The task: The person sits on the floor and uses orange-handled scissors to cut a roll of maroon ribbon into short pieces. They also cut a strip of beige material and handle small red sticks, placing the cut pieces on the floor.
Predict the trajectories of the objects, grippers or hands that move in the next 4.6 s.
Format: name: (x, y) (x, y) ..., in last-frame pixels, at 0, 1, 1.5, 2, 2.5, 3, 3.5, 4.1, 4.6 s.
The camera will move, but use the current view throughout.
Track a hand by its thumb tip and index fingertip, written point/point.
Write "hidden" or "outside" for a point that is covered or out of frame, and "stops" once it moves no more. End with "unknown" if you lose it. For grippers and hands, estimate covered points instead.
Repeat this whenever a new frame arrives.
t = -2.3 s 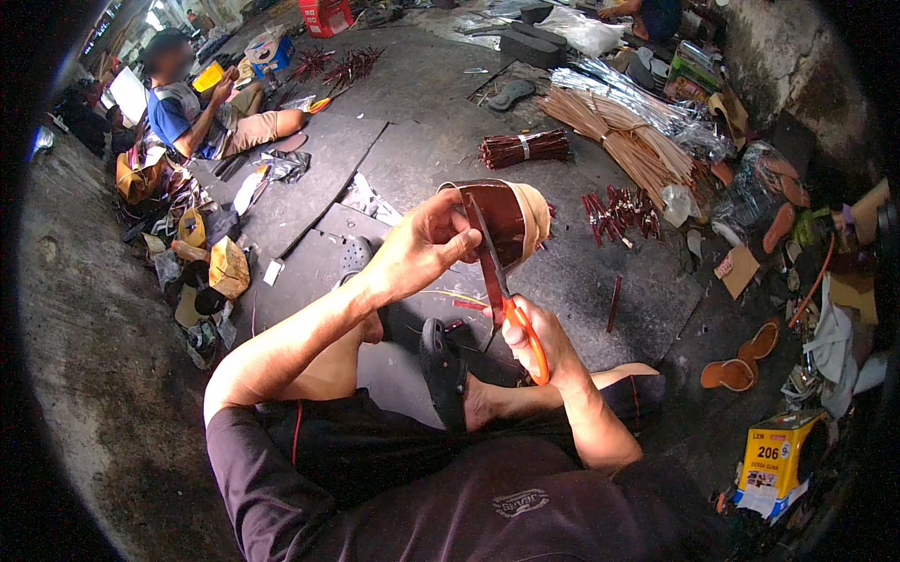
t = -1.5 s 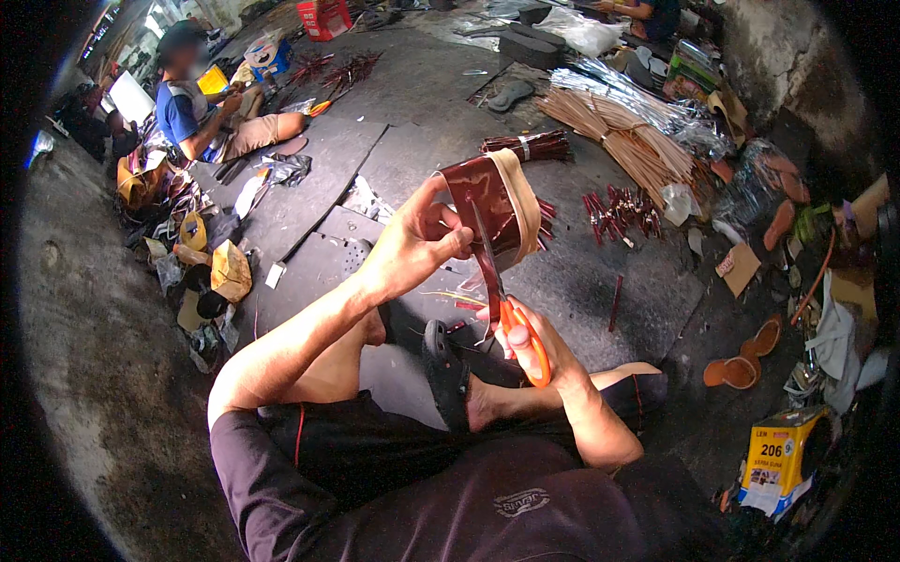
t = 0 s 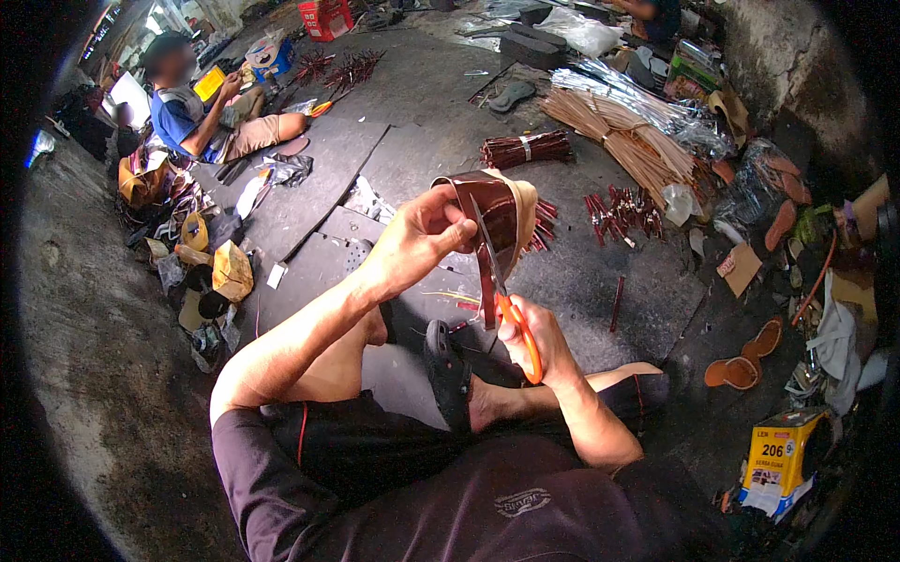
orange-handled scissors: (505, 302) (505, 305) (521, 306) (536, 303) (534, 300) (527, 301) (527, 303) (523, 298) (624, 330)
wide maroon sheet with beige backing: (495, 216) (502, 218) (520, 214) (542, 214) (536, 204) (528, 205) (526, 215) (530, 235) (522, 328)
long beige and maroon strip: hidden hidden hidden hidden hidden (508, 264) (508, 274) (504, 267) (431, 266)
left hand: (476, 228)/(477, 193) (469, 223)/(470, 186) (494, 227)/(492, 186) (519, 230)/(513, 185) (511, 222)/(507, 180) (498, 213)/(493, 177) (497, 210)/(503, 212) (502, 220)/(506, 224) (413, 191)/(414, 193)
right hand: (492, 330)/(501, 316) (494, 332)/(498, 318) (512, 336)/(514, 323) (525, 332)/(529, 321) (527, 331)/(524, 318) (513, 329)/(514, 316) (513, 328)/(506, 311) (510, 322)/(499, 306) (624, 317)/(629, 313)

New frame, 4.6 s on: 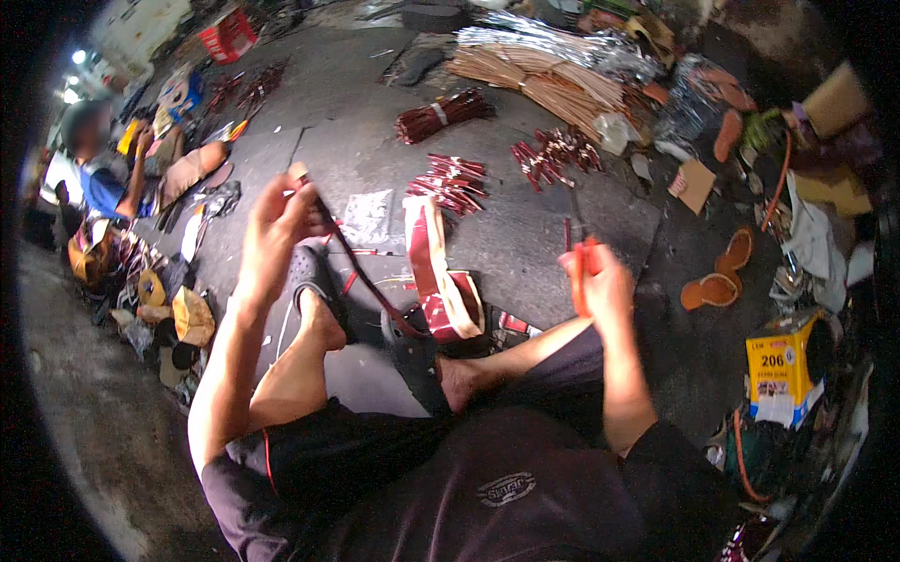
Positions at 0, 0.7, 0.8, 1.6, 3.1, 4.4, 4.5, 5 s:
orange-handled scissors: (579, 274) (660, 297) stops
long beige and maroon strip: (352, 260) (423, 234) (421, 235) (340, 206) (362, 230) (499, 247) (497, 252) (474, 243)
long beige and maroon strip: hidden hidden hidden (379, 262) (595, 279) stops
short maroon strap piece: hidden hidden hidden hidden hidden (462, 184) (458, 174) (400, 201)
left hand: (313, 189)/(317, 191) (411, 234)/(419, 235) (412, 234)/(421, 235) (243, 199)/(253, 193) (251, 201)/(258, 203) (344, 274)/(345, 255) (344, 270)/(346, 254) (373, 193)/(388, 186)
right hand: (577, 261)/(581, 255) (418, 256)/(424, 252) (415, 250)/(422, 248) (498, 222)/(494, 224) (472, 259)/(466, 261) (458, 180)/(469, 181) (454, 176)/(463, 174) (442, 210)/(442, 212)

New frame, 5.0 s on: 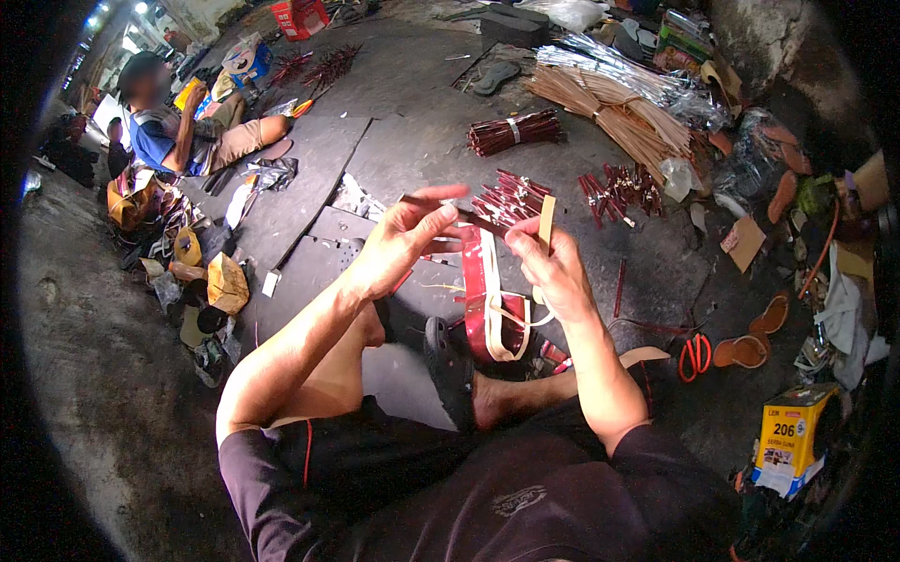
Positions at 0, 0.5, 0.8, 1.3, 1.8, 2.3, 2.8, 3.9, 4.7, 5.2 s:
orange-handled scissors: (695, 348) (695, 348) (695, 348) (695, 348) (695, 348) (701, 340) (690, 346) (617, 334) (506, 317) (507, 319)
long beige and maroon strip: (540, 274) (513, 285) (490, 272) (484, 277) (455, 296) (442, 213) (396, 153) (439, 181) (451, 199) (456, 205)
short maroon strap piece: (475, 219) (470, 233) (454, 233) (447, 239) hidden hidden hidden hidden hidden hidden
left hand: (451, 208)/(464, 201) (446, 224)/(469, 218) (448, 232)/(478, 226) (446, 239)/(473, 233) (460, 270)/(479, 302) (434, 167)/(445, 152) (394, 145)/(403, 117) (452, 213)/(443, 144) (464, 234)/(455, 159) (470, 242)/(460, 162)
right hand: (516, 236)/(513, 237) (532, 259)/(526, 267) (501, 248)/(499, 253) (489, 248)/(490, 255) (485, 286)/(483, 278) (689, 321)/(694, 319) (687, 364)/(694, 356) (617, 301)/(586, 305) (509, 354)/(492, 324) (510, 364)/(499, 326)

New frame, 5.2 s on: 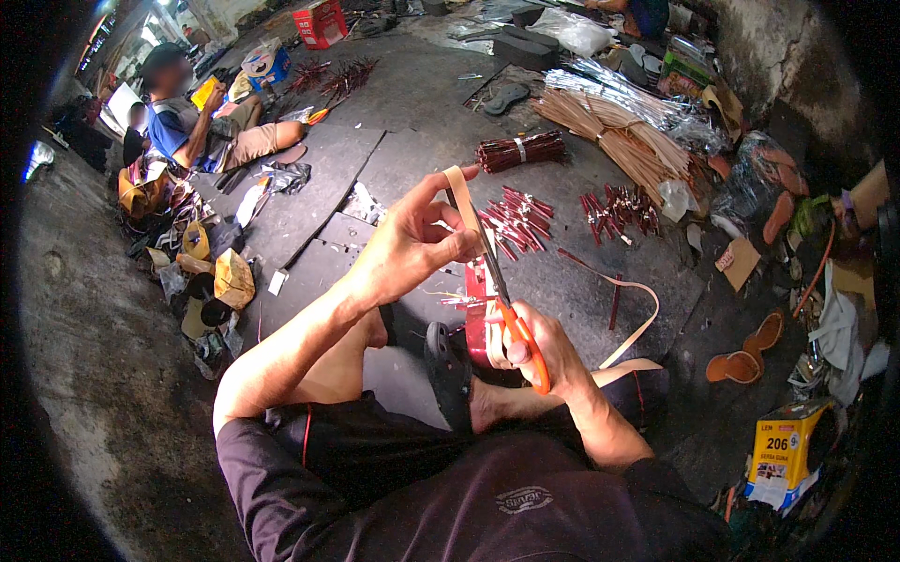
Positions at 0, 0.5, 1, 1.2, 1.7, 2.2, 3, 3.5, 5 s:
long beige and maroon strip: (467, 208) (473, 212) (478, 213) (482, 220) (480, 221) (475, 214) (483, 222) (484, 225) (488, 227)

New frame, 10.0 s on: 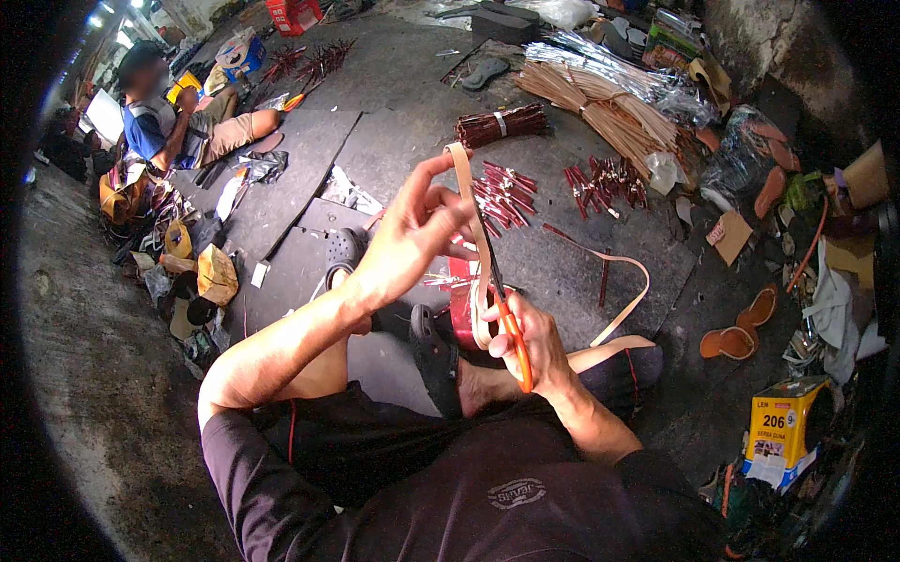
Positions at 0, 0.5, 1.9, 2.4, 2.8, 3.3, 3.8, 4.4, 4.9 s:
left hand: (471, 212)/(459, 160) (470, 213)/(459, 156) (469, 227)/(468, 172) (469, 216)/(471, 169) (461, 208)/(460, 164) (474, 222)/(469, 168) (472, 219)/(465, 161) (452, 191)/(450, 200) (457, 194)/(458, 204)

